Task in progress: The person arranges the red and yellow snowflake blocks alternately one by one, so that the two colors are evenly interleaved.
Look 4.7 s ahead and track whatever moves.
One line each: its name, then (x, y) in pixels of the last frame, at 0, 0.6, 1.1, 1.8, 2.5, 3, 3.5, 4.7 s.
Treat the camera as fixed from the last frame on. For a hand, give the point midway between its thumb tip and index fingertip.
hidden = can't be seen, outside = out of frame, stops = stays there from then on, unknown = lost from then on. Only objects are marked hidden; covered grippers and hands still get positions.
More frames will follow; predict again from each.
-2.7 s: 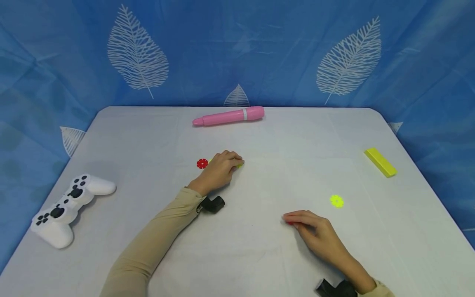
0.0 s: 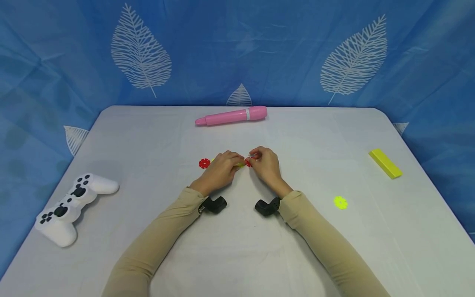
left hand: (243, 165) (244, 166) (246, 164) (256, 166) stops
right hand: (250, 156) (251, 153) (263, 154) (298, 154) (336, 173) (348, 194) (346, 201) (341, 202)

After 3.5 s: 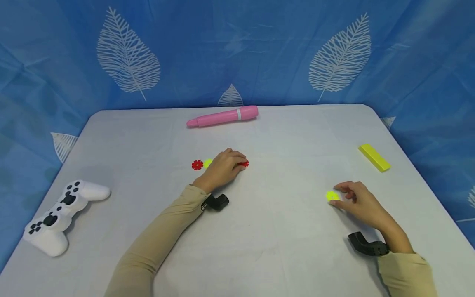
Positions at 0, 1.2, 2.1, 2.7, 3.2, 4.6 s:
yellow snowflake block: (332, 196) (329, 196) (331, 199) (330, 200) (316, 202) (255, 162)
right hand: (337, 196) (332, 197) (326, 200) (325, 201) (315, 201) (256, 156)

